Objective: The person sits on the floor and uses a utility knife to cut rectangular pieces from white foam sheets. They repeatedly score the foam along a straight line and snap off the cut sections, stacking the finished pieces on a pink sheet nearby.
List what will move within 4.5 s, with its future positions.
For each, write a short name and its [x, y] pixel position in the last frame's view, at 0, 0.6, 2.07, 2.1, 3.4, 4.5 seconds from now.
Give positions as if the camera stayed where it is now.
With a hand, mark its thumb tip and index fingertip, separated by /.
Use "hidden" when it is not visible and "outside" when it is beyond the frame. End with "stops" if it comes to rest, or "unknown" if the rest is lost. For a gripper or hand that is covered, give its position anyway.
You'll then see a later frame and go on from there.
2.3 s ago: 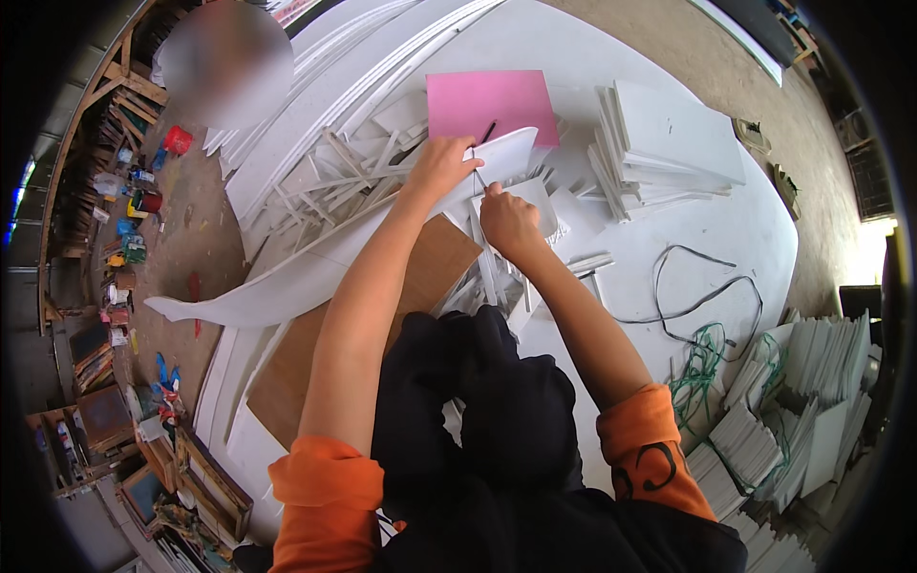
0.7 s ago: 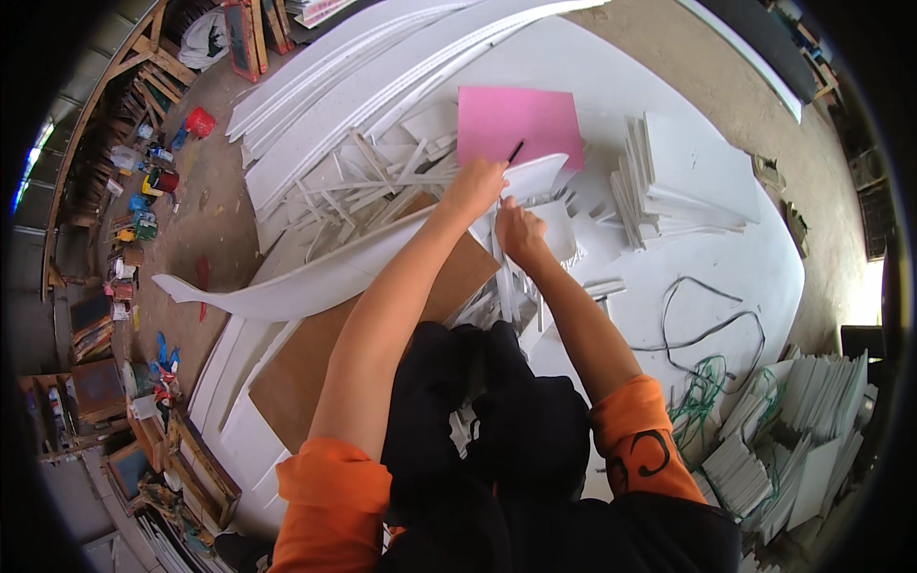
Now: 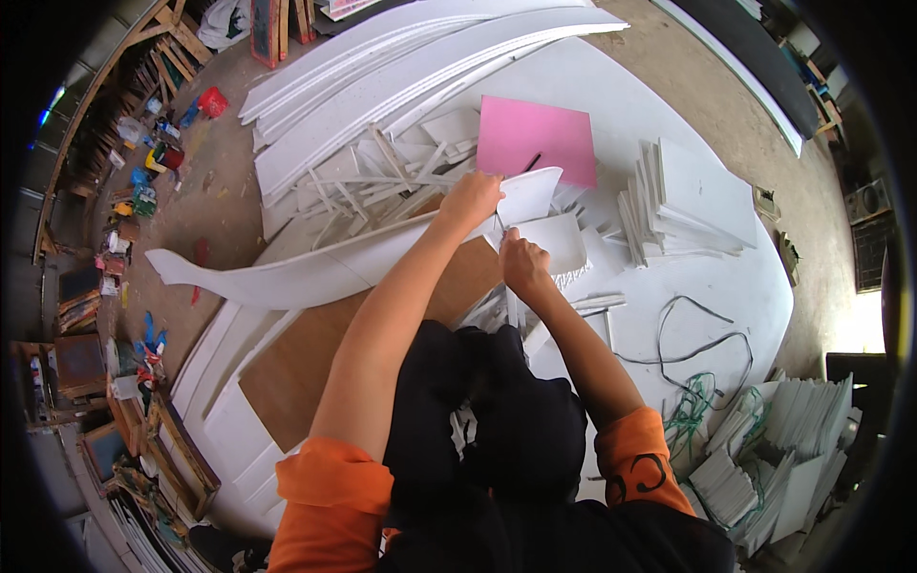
red utility knife: [504, 231] [501, 226] [502, 233] [503, 234] [502, 247] [513, 180]
long white foam strip: [358, 262] [367, 260] [367, 260] [368, 261] [367, 260] [315, 258]
left hand: [505, 197]/[496, 183] [509, 203]/[501, 191] [508, 203]/[501, 187] [508, 203]/[500, 187] [506, 198]/[499, 183] [464, 214]/[448, 198]
right hand: [504, 244]/[515, 245] [500, 233]/[508, 237] [505, 251]/[510, 243] [505, 250]/[510, 245] [502, 251]/[510, 252] [486, 189]/[499, 183]

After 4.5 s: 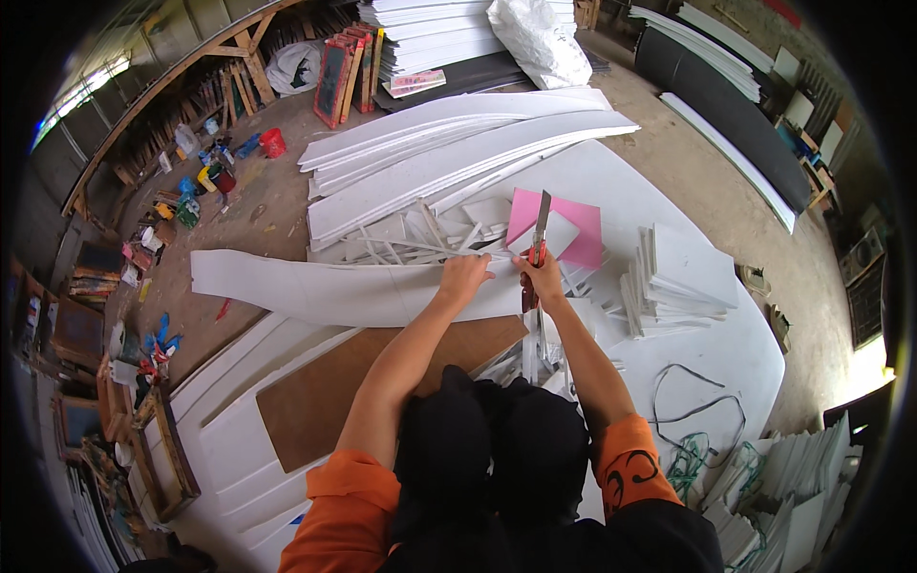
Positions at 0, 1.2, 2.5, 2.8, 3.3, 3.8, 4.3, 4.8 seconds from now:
red utility knife: [536, 254] [561, 266] [533, 279] [527, 265] [529, 265] [532, 271] stops
long white foam strip: [365, 294] [441, 275] [444, 276] [445, 277] [442, 282] stops
left hand: [495, 278]/[483, 264] [517, 253]/[507, 243] [515, 246]/[506, 253] [515, 248]/[505, 254] [519, 255]/[512, 255] [518, 254]/[514, 252] [524, 259]/[515, 258] [530, 256]/[524, 247]
right hand: [515, 259]/[525, 256] [564, 274]/[568, 281] [530, 287]/[540, 304] [527, 269]/[533, 288] [525, 275]/[535, 283] [531, 292]/[538, 285] [522, 296]/[527, 289] [521, 281]/[532, 286]

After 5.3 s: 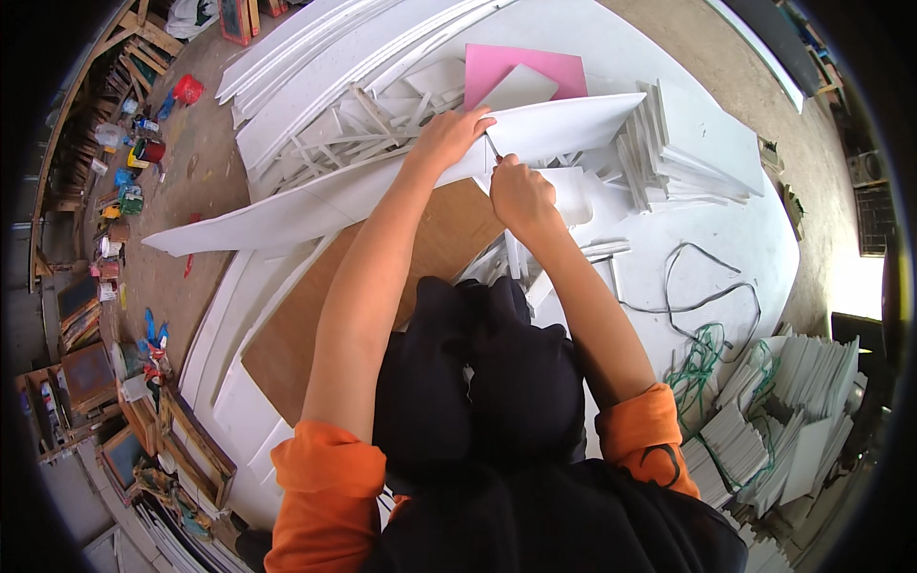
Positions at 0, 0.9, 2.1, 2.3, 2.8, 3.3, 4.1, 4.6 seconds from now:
red utility knife: [499, 158] [491, 153] [490, 159] [489, 162] [493, 171] stops
left hand: [493, 122]/[484, 111] [490, 138]/[482, 116] [491, 138]/[480, 121] [491, 147]/[483, 128] [489, 143]/[476, 139] [496, 145]/[481, 138] stops
right hand: [497, 177]/[513, 182] [489, 167]/[502, 170] [489, 175]/[500, 172] [488, 182]/[498, 176] [494, 185]/[505, 187] [494, 179]/[506, 186] [497, 196]/[507, 194] [494, 192]/[503, 193]

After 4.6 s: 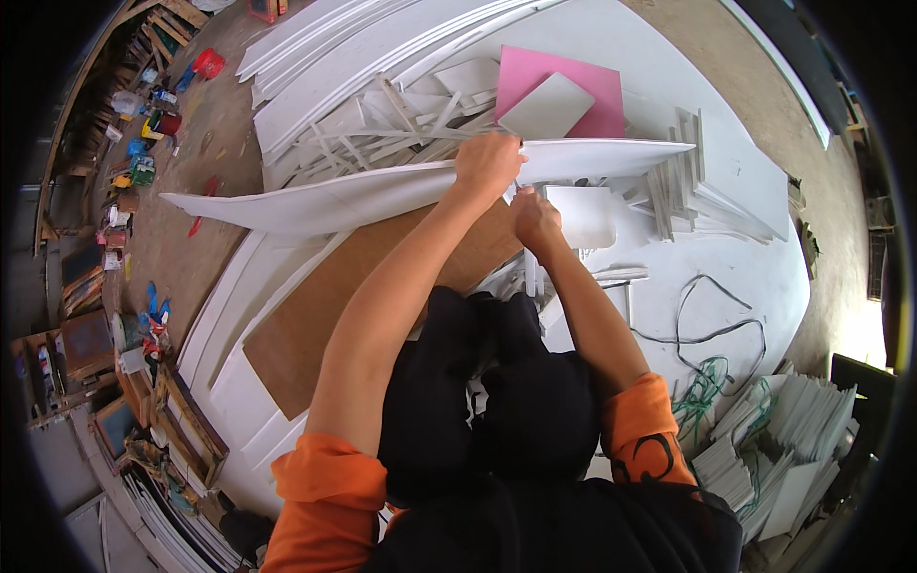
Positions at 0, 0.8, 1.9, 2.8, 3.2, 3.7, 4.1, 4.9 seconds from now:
red utility knife: [519, 189] [507, 205] [507, 205] [504, 209] [507, 208] [600, 211] [602, 105] [597, 124]
long white foam strip: [418, 186] [408, 195] [405, 197] [406, 189] [340, 196] [277, 232] stops
textured white foam rectangle: hidden hidden hidden hidden [571, 137] [558, 60] [535, 111] [453, 177]
left hand: [526, 162]/[511, 154] [510, 171]/[492, 159] [510, 167]/[500, 160] [508, 160]/[502, 152] [503, 130]/[495, 124] [512, 9]/[483, 3] [511, 102]/[483, 69] [373, 84]/[319, 63]
right hand: [518, 205]/[528, 207] [503, 212]/[513, 219] [505, 213]/[514, 221] [501, 219]/[511, 223] [502, 216]/[514, 218] [603, 196]/[592, 207] [640, 48]/[582, 77] [568, 169]/[573, 154]

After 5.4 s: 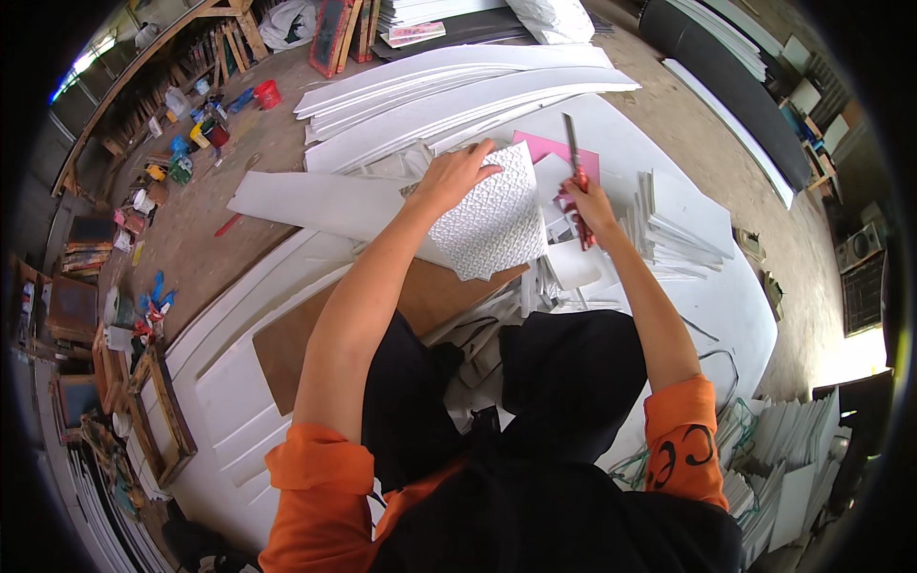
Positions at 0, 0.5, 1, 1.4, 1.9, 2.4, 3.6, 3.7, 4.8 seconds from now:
red utility knife: [579, 179] [519, 173] [516, 160] [527, 169] [530, 193] [523, 197] [521, 191] [523, 191] [517, 200]
textured white foam rectangle: [487, 215] [465, 238] [460, 214] stops
left hand: [502, 169]/[488, 151] [478, 214]/[486, 182] [472, 196]/[482, 167] [499, 181]/[495, 167] [503, 176]/[497, 162] [501, 172]/[495, 159] [500, 178]/[498, 163] [501, 179]/[499, 164] [510, 173]/[504, 165]
right hand: [564, 184]/[565, 187] [491, 185]/[509, 180] [490, 170]/[504, 171] [511, 169]/[515, 177] [529, 205]/[543, 209] [521, 209]/[534, 215] [523, 215]/[530, 215] [524, 215]/[531, 215] [517, 218]/[521, 216]

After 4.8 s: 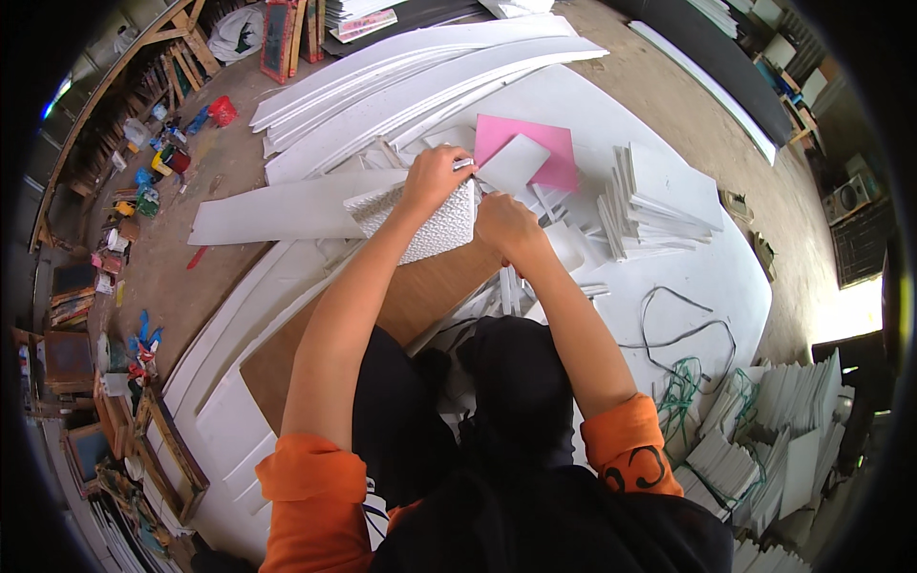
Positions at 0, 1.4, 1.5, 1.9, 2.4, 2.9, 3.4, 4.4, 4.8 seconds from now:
red utility knife: [487, 198] [484, 207] [482, 206] [480, 215] [485, 221] [481, 220] [480, 224] [481, 235] [487, 243]
left hand: [477, 168]/[469, 159] [482, 182]/[471, 170] [484, 184]/[472, 173] [483, 187]/[478, 177] [480, 179]/[473, 169] [481, 181]/[474, 172] stops
right hand: [489, 218]/[493, 215] [486, 229]/[490, 228] [484, 229]/[489, 226] [479, 229]/[487, 229] [488, 237]/[495, 238] [481, 236]/[490, 233] [480, 234]/[489, 236] [480, 241]/[488, 248] [491, 252]/[496, 258]

